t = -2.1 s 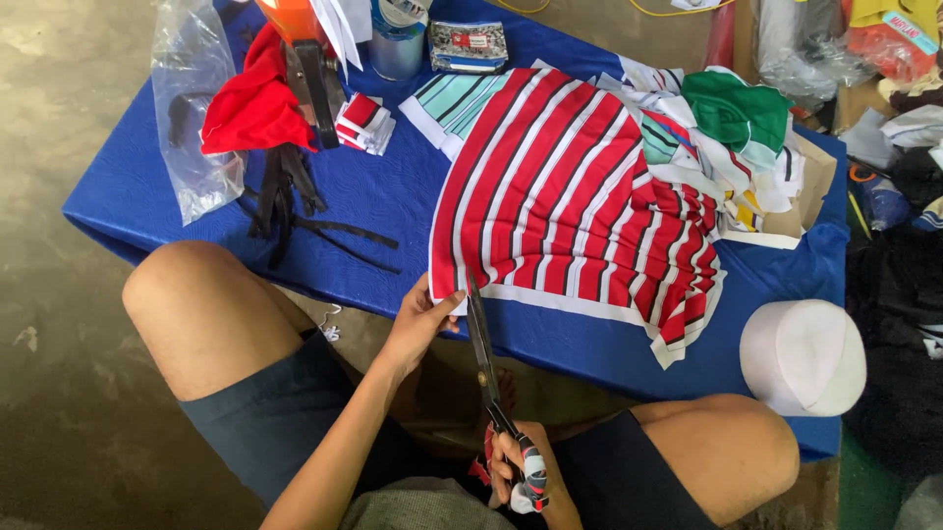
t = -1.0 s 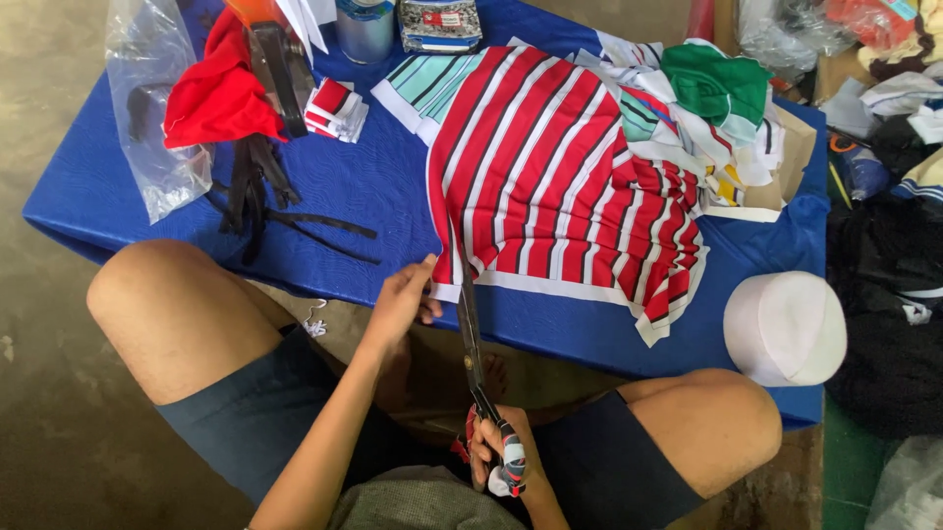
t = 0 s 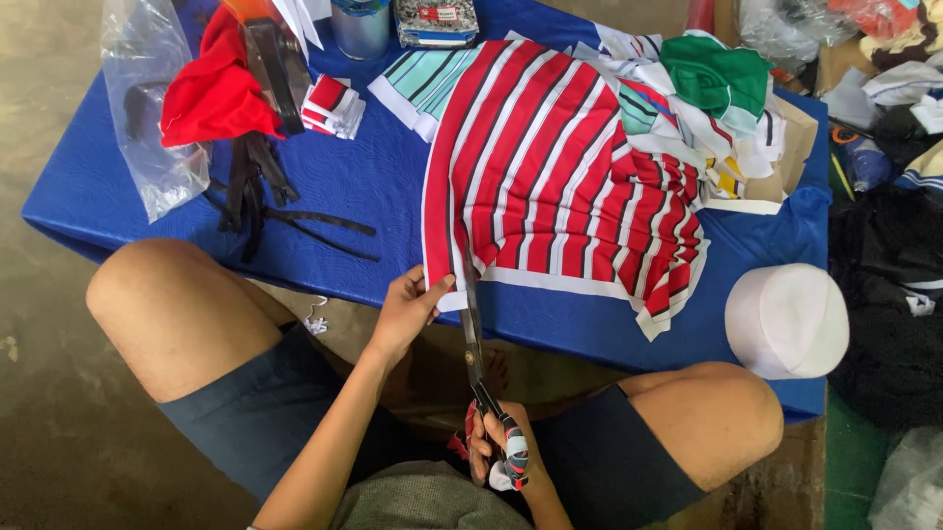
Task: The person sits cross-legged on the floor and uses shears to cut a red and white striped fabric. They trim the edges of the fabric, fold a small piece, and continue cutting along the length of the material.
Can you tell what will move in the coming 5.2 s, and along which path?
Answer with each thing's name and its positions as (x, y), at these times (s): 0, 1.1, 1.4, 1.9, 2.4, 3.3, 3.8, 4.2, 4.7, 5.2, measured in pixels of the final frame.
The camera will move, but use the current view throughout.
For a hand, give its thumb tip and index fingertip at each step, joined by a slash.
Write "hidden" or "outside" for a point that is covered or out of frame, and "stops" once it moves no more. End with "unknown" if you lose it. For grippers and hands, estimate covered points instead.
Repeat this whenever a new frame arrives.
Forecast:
left hand: (450, 278)/(453, 276) (451, 282)/(450, 284) (444, 274)/(433, 289) (458, 248)/(457, 271) (447, 269)/(454, 257) (447, 274)/(454, 264) stops

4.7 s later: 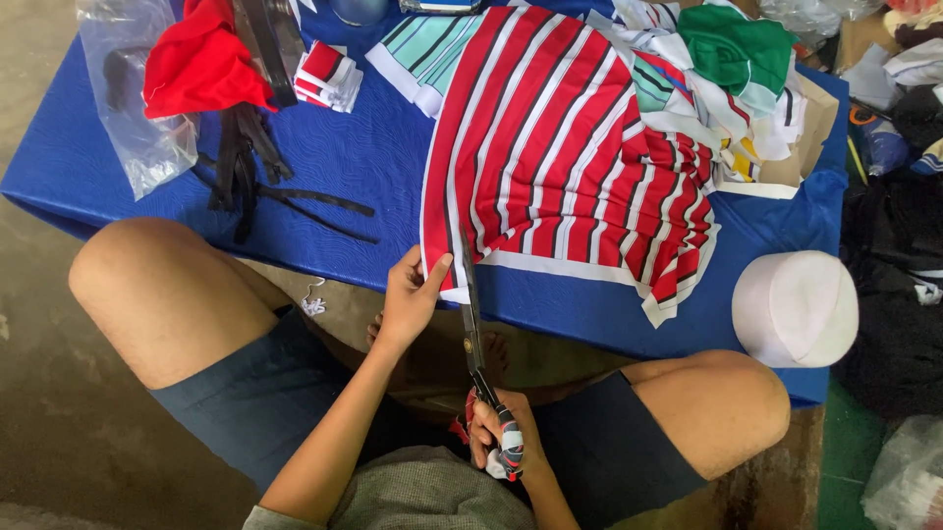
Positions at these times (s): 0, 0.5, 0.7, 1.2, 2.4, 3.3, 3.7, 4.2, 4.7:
large black tailor's shears: (471, 344) (475, 344) (476, 343) (475, 342) (506, 347) (477, 356) (476, 355) (488, 364) (481, 363)
red and white striped fabric: (561, 155) (563, 155) (563, 155) (563, 154) (583, 142) (563, 138) (568, 149) (573, 158) (573, 157)
left hand: (448, 258)/(454, 249) (452, 263)/(458, 251) (454, 262)/(459, 256) (455, 264)/(459, 255) (482, 188)/(481, 212) (439, 227)/(451, 217) (441, 240)/(445, 237) (447, 259)/(450, 265) (461, 248)/(435, 282)
right hand: (468, 403)/(477, 419) (483, 404)/(480, 423) (484, 407)/(481, 423) (479, 403)/(488, 426) (522, 444)/(506, 442) (512, 432)/(469, 456) (492, 432)/(466, 451) (504, 450)/(477, 457) (494, 446)/(472, 455)

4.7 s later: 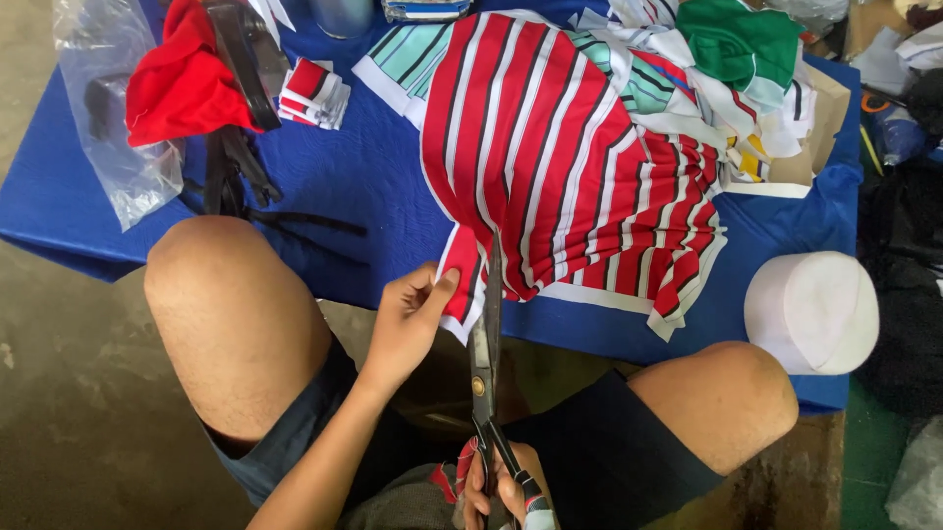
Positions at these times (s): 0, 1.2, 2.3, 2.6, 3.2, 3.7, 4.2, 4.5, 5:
red and white striped fabric: (567, 174) (557, 173) (551, 174) stops
left hand: (454, 272)/(427, 310) (440, 286)/(448, 273) (458, 288)/(461, 265) (461, 293)/(464, 266) stops

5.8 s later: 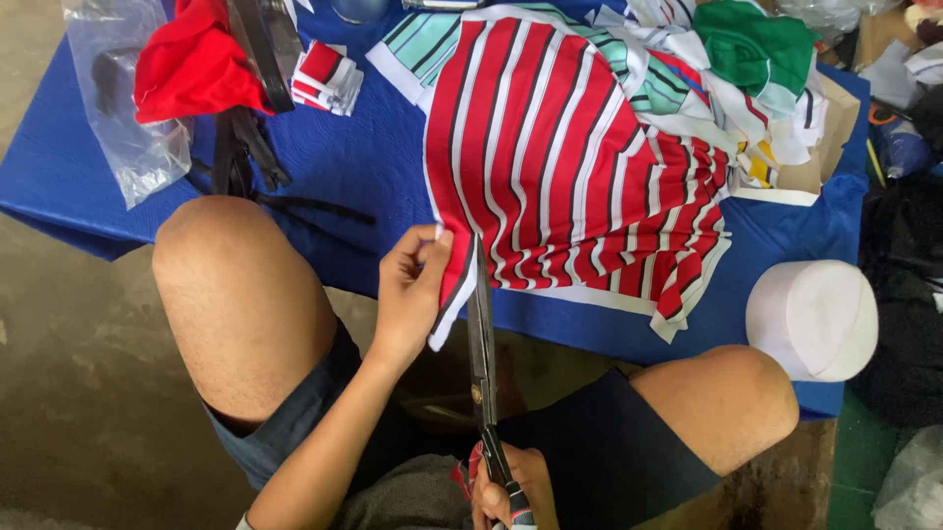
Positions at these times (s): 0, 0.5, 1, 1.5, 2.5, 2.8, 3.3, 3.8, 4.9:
left hand: (446, 235)/(456, 246) (425, 251)/(441, 248) (419, 251)/(433, 253) (420, 256)/(434, 258) (422, 256)/(434, 254) (422, 256)/(434, 253) (418, 253)/(431, 255) (420, 253)/(434, 255) (428, 258)/(442, 262)
right hand: (473, 480)/(485, 494) (487, 482)/(469, 496) (484, 485)/(469, 496) (478, 485)/(472, 488) (470, 470)/(484, 500) (475, 477)/(486, 487) (485, 487)/(485, 492) (477, 474)/(493, 500) (507, 496)/(484, 488)

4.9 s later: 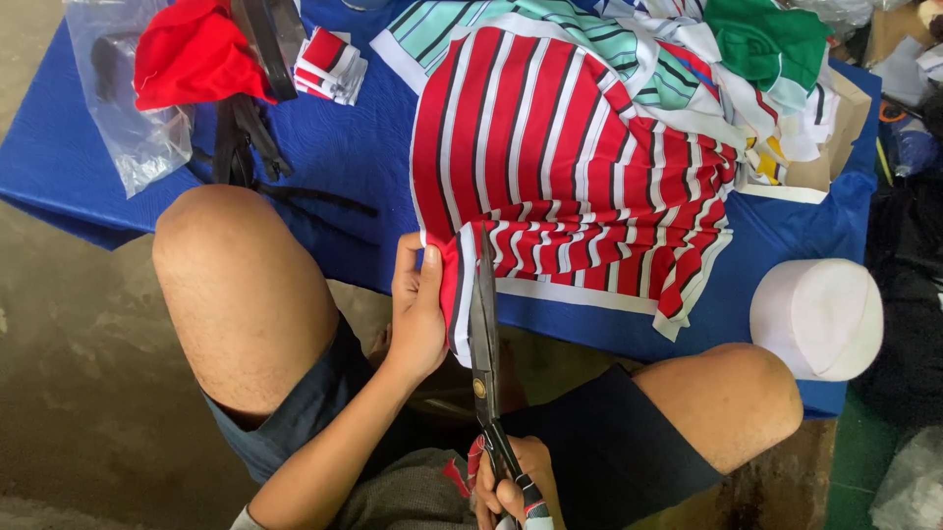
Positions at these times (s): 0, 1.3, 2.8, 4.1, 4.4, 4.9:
left hand: (431, 250)/(445, 254) (440, 228)/(475, 236) (435, 240)/(451, 275) (435, 240)/(452, 279) (445, 244)/(445, 286) (447, 245)/(461, 283)
right hand: (508, 490)/(484, 482) (485, 477)/(502, 499) (497, 475)/(482, 476) (479, 469)/(489, 482) (501, 483)/(486, 474) (484, 470)/(488, 477)

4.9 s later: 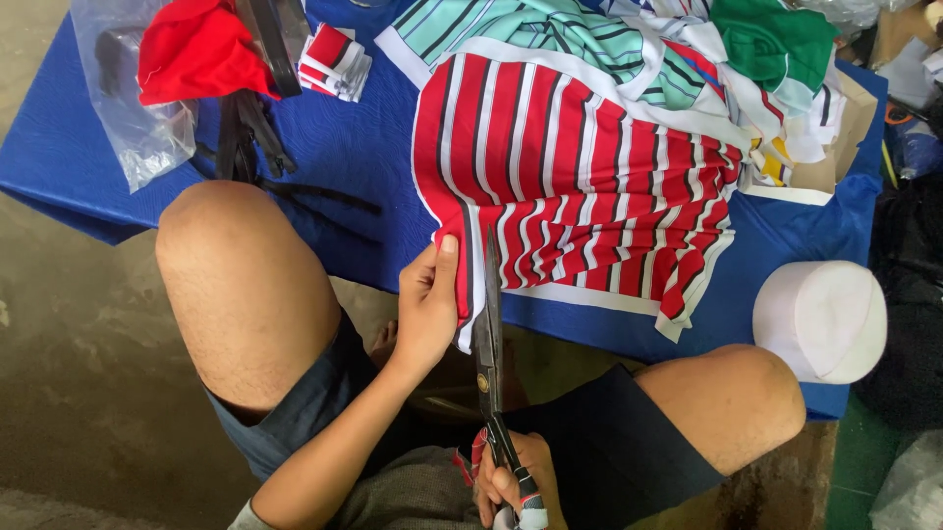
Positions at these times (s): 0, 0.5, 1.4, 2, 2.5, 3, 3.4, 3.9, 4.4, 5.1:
left hand: (450, 242)/(464, 280) (450, 244)/(467, 282) (459, 248)/(469, 287) (462, 253)/(464, 296) (461, 254)/(465, 296) (467, 252)/(469, 293) (432, 216)/(427, 260) (420, 208)/(456, 220) (436, 220)/(473, 228) (459, 246)/(466, 278)
right hand: (484, 468)/(488, 475) (498, 475)/(486, 473) (501, 475)/(489, 469) (504, 464)/(489, 465) (518, 472)/(498, 469) (492, 456)/(503, 474) (499, 469)/(493, 472) (518, 484)/(501, 475) (523, 479)/(500, 472) (567, 480)/(504, 459)

